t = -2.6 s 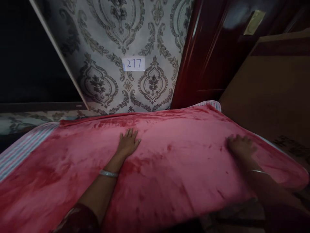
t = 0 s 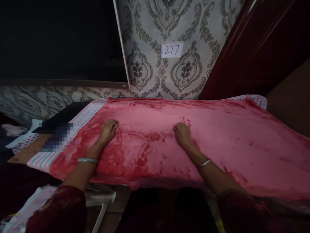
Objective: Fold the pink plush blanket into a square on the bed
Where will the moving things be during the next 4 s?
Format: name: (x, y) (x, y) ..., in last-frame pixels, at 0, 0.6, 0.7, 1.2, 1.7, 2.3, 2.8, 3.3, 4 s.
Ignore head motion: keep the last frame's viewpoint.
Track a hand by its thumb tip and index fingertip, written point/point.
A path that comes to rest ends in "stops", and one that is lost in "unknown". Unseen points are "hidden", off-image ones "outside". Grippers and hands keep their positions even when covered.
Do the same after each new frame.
left hand: (116, 126)/(117, 128) (114, 124)/(115, 126) (116, 125)/(117, 127) (116, 127)/(119, 128) (113, 123)/(115, 125) (116, 125)/(117, 126) (115, 127)/(115, 127) (90, 124)/(90, 124) (106, 126)/(105, 121)

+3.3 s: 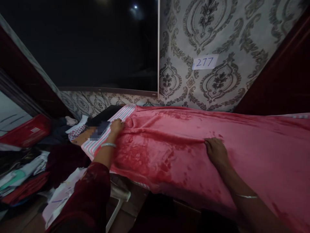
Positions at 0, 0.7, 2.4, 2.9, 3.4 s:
pink plush blanket: (211, 152) (210, 153) (192, 143) (199, 144) (198, 143)
left hand: (124, 123)/(123, 123) (136, 127)/(135, 122) unknown
right hand: (205, 142)/(202, 142) (205, 141)/(201, 141) (249, 147)/(243, 147) (261, 145)/(252, 144) (256, 146)/(246, 144)

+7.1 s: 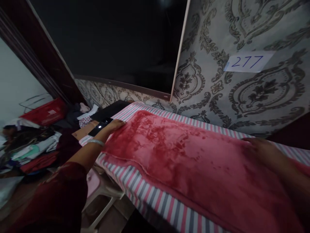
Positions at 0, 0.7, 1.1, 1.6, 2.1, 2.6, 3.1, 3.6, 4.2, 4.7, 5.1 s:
pink plush blanket: (228, 172) (243, 184) (240, 170) (248, 193) (239, 184) (204, 168) (166, 158) (153, 150) (167, 156) (210, 170) (218, 177)
left hand: (128, 122)/(126, 126) (119, 136)/(123, 137) unknown
right hand: (243, 143)/(242, 144) (192, 190)/(187, 177) (229, 186)/(218, 174) (212, 203)/(204, 188) (205, 212)/(198, 204) (155, 121)/(154, 118) (138, 115)/(143, 119) (135, 106)/(136, 107) (146, 112)/(149, 117) (194, 129)/(195, 130) (225, 161)/(219, 154)

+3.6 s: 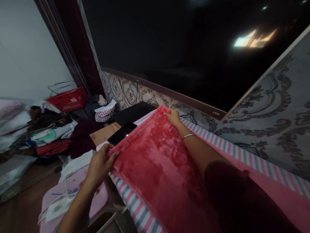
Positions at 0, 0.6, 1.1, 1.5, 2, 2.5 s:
pink plush blanket: (194, 188) (214, 204) outside outside (230, 193) (246, 197)
left hand: (118, 152)/(115, 151) (118, 154)/(114, 150) (121, 150)/(117, 147) (179, 159)/(178, 143) (254, 184)/(243, 165) (252, 180)/(240, 161)
right hand: (165, 113)/(165, 114) (176, 122)/(179, 129) (249, 165)/(249, 165) outside unknown

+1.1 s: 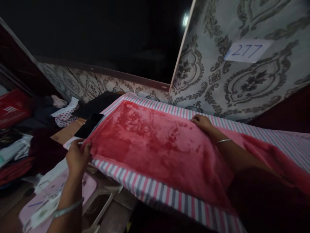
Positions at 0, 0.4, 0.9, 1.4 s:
pink plush blanket: (211, 159) (220, 164) (181, 142) (188, 140)
left hand: (90, 142)/(86, 141) (140, 130)/(138, 120) (190, 130)/(186, 122) (189, 128)/(185, 120)
right hand: (191, 121)/(192, 122) (226, 149)/(219, 143) outside outside

